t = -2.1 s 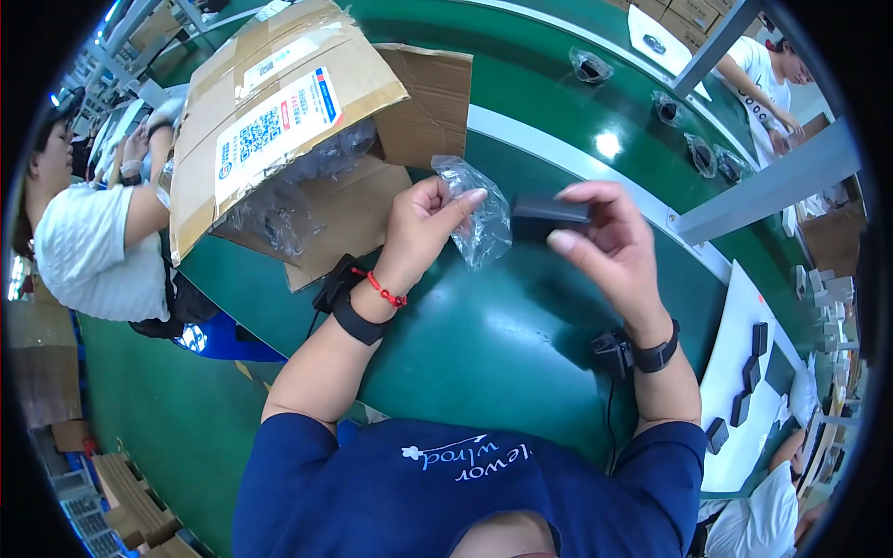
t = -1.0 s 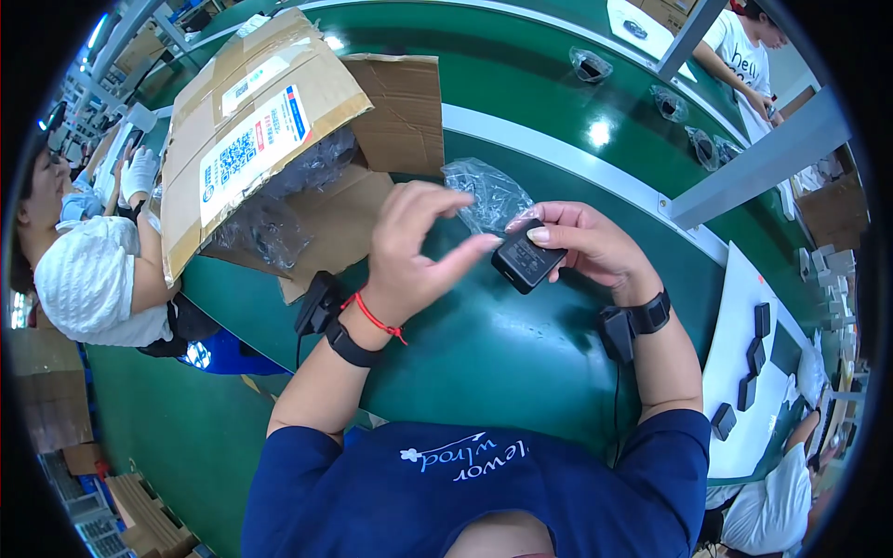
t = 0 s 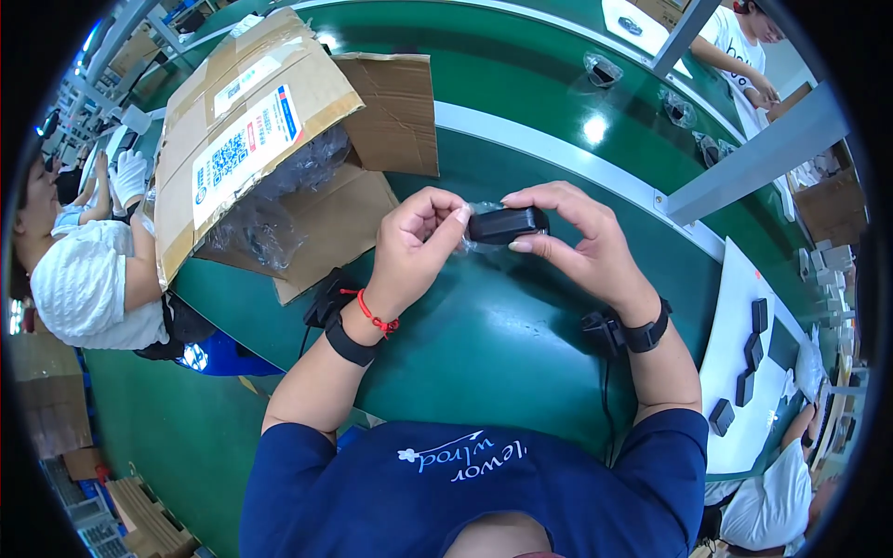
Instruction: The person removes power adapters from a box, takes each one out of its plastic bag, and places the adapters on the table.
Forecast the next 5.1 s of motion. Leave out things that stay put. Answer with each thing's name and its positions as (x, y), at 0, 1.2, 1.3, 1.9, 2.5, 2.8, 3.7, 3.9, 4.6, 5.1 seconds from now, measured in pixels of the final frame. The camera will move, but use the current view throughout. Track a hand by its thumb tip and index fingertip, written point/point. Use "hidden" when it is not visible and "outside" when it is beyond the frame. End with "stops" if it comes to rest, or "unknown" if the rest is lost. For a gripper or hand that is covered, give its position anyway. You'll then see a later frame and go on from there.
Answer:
black power adapter: (507, 225) (483, 254) (485, 250) (498, 233) (478, 263) (473, 232) (564, 58) stops
clear plastic bag: (484, 229) (480, 238) (483, 237) (503, 214) (492, 246) (470, 211) (564, 58) stops
black power adapter: hidden (440, 65) (440, 65) (440, 65) (440, 65) (440, 65) (503, 85) (535, 104) (539, 190) (566, 172)
clear plastic bag: hidden hidden hidden hidden hidden hidden (361, 214) (402, 221) (493, 219) (495, 242)
left hand: (466, 216)/(468, 215) (479, 219)/(492, 210) (482, 222)/(495, 212) (462, 209)/(470, 201) (491, 238)/(498, 218) (444, 208)/(435, 189) (411, 269)/(400, 240) (444, 288)/(446, 258) (441, 204)/(449, 176) (489, 246)/(486, 239)
right hand: (528, 242)/(518, 200) (502, 244)/(489, 209) (505, 237)/(492, 204) (561, 181)/(554, 181) (576, 214)/(586, 172) (509, 186)/(512, 185) (495, 96)/(502, 79) (538, 101)/(543, 84) (561, 182)/(538, 172) (591, 170)/(579, 149)

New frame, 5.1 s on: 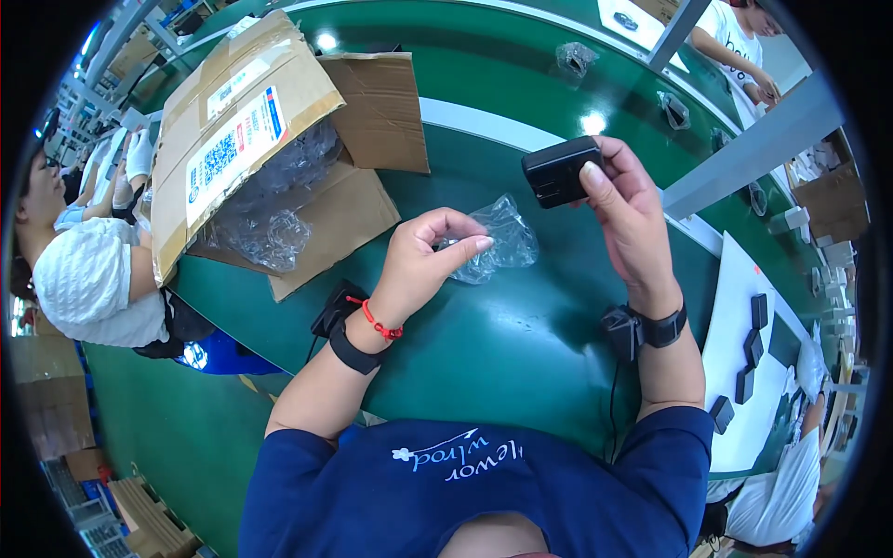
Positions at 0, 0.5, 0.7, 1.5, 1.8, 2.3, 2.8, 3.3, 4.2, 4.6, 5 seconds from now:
black power adapter: (562, 172) (516, 209) (516, 217) (479, 258) (547, 74) (602, 96) stops
clear plastic bag: (493, 240) (499, 262) (492, 261) (480, 244) (547, 67) (602, 96) stops
black power adapter: (385, 49) hidden hidden hidden hidden (415, 62) (461, 65) (543, 164) (573, 174) (532, 227) (501, 288)
clear plastic bag: hidden hidden hidden hidden hidden (324, 213) (342, 216) (419, 198) (486, 241) (495, 261) (500, 275)
left hand: (487, 244)/(483, 237) (486, 249)/(488, 230) (482, 243)/(485, 219) (461, 229)/(455, 202) (345, 249)/(318, 209) (390, 263)/(382, 224) (350, 243)/(350, 217) (378, 196)/(392, 186) (482, 239)/(483, 231) (495, 263)/(501, 251) (501, 249)/(513, 236)
right hand: (588, 168)/(576, 146) (530, 215)/(535, 183) (527, 219)/(529, 184) (516, 212)/(508, 206) (571, 55)/(569, 50) (415, 82)/(412, 54) (452, 70)/(455, 57) (557, 159)/(538, 146) (578, 180)/(567, 153) (540, 248)/(528, 183) (500, 276)/(501, 185)

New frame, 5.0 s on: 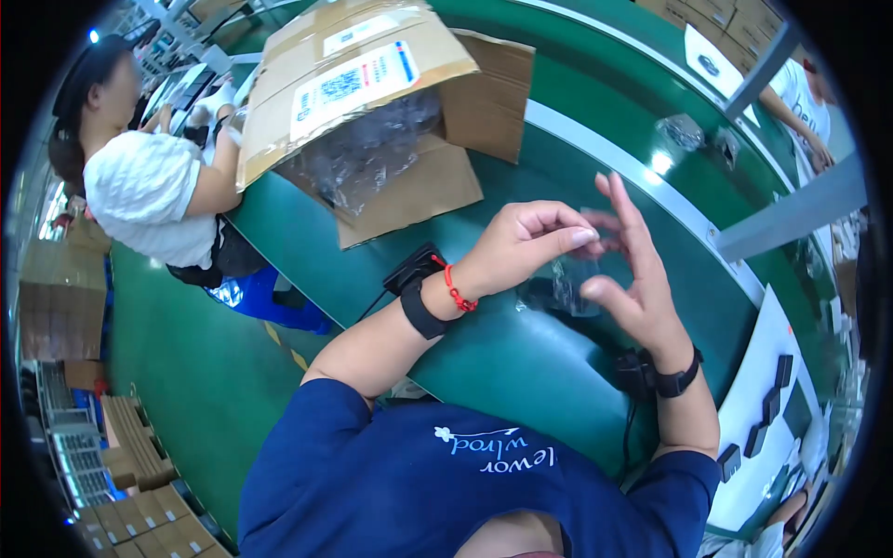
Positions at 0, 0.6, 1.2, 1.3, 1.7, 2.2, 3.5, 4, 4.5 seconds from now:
black power adapter: (576, 283) (582, 208) (696, 125) stops
clear plastic bag: (576, 272) (581, 195) (696, 125) stops
black power adapter: (439, 44) (439, 44) (439, 44) (462, 48) (553, 71) (624, 163) (611, 201) (619, 193) (612, 197)
clear plastic bag: hidden hidden (408, 192) (411, 200) (404, 189) (478, 176) (556, 241) (546, 245) (554, 256)
left hand: (584, 248)/(595, 238) (500, 194)/(484, 151) (440, 228)/(429, 196) (442, 228)/(433, 197) (422, 207)/(416, 188) (425, 169)/(440, 162) (562, 257)/(567, 253) (559, 243)/(564, 238) (568, 256)/(581, 251)
right hand: (585, 269)/(601, 189) (593, 165)/(590, 155) (495, 74)/(487, 52) (483, 81)/(474, 60) (551, 82)/(550, 65) (637, 161)/(625, 139) (636, 199)/(625, 163) (640, 194)/(631, 159) (636, 200)/(632, 160)

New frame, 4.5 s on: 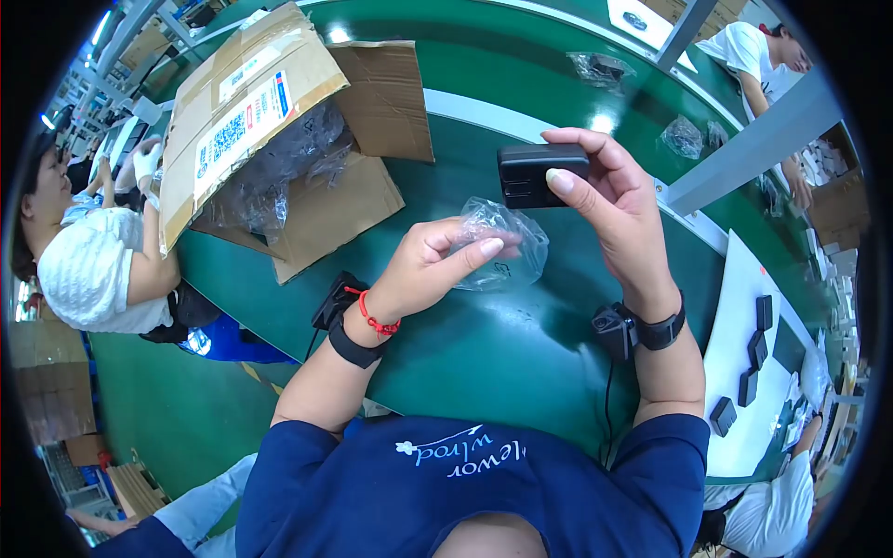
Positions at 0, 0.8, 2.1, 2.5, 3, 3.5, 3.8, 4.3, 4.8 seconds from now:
black power adapter: (543, 176) (528, 214) (555, 87) (567, 65) stops
clear plastic bag: (500, 246) (510, 269) (553, 77) (567, 65) stops
black power adapter: (343, 49) (343, 49) (343, 49) (343, 49) (395, 71) (521, 151) (531, 176) (538, 196) (525, 199)
clear plastic bag: hidden hidden hidden (315, 183) (325, 176) (426, 144) (491, 151) (477, 210) (499, 239)
left hand: (498, 251)/(513, 242) (500, 264)/(510, 258) (354, 203)/(319, 172) (363, 223)/(328, 187) (369, 221)/(345, 187) (409, 243)/(433, 199) (453, 264)/(481, 230) (483, 215)/(488, 212) (499, 247)/(500, 232)
right hand: (556, 179)/(548, 135) (539, 235)/(531, 168) (554, 63)/(561, 64) (484, 68)/(484, 49) (459, 84)/(454, 66) (572, 149)/(542, 144) (574, 161)/(537, 152) (575, 187)/(545, 171) (545, 209)/(534, 170)

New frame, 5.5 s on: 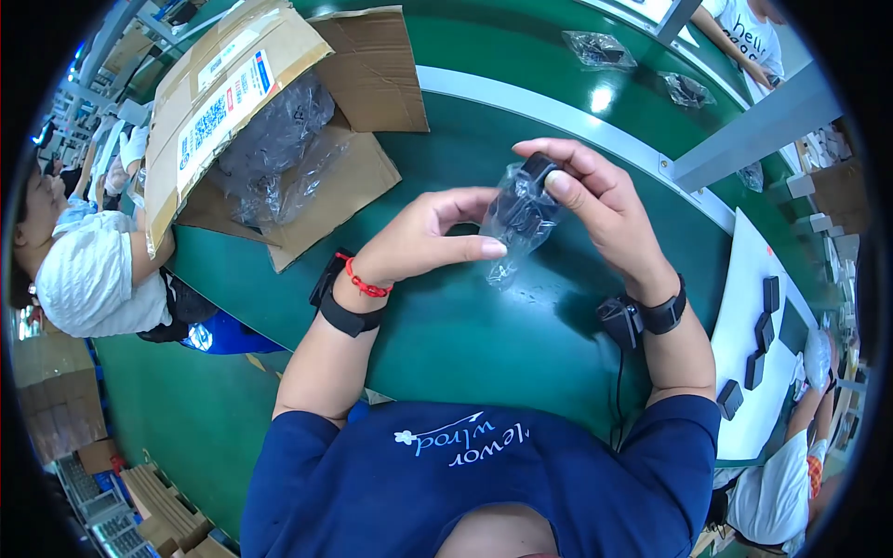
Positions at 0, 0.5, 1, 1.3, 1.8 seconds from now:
black power adapter: (527, 199) (527, 211) (513, 233) (504, 231) (555, 25)
clear plastic bag: (515, 226) (518, 238) (511, 213) (508, 216) (550, 22)
left hand: (500, 226)/(508, 194) (523, 241)/(517, 213) (490, 193)/(504, 193) (496, 198)/(514, 197) (343, 194)/(309, 161)
right hand: (547, 182)/(522, 153) (528, 205)/(515, 169) (537, 212)/(523, 155) (548, 197)/(536, 152) (565, 8)/(569, 3)

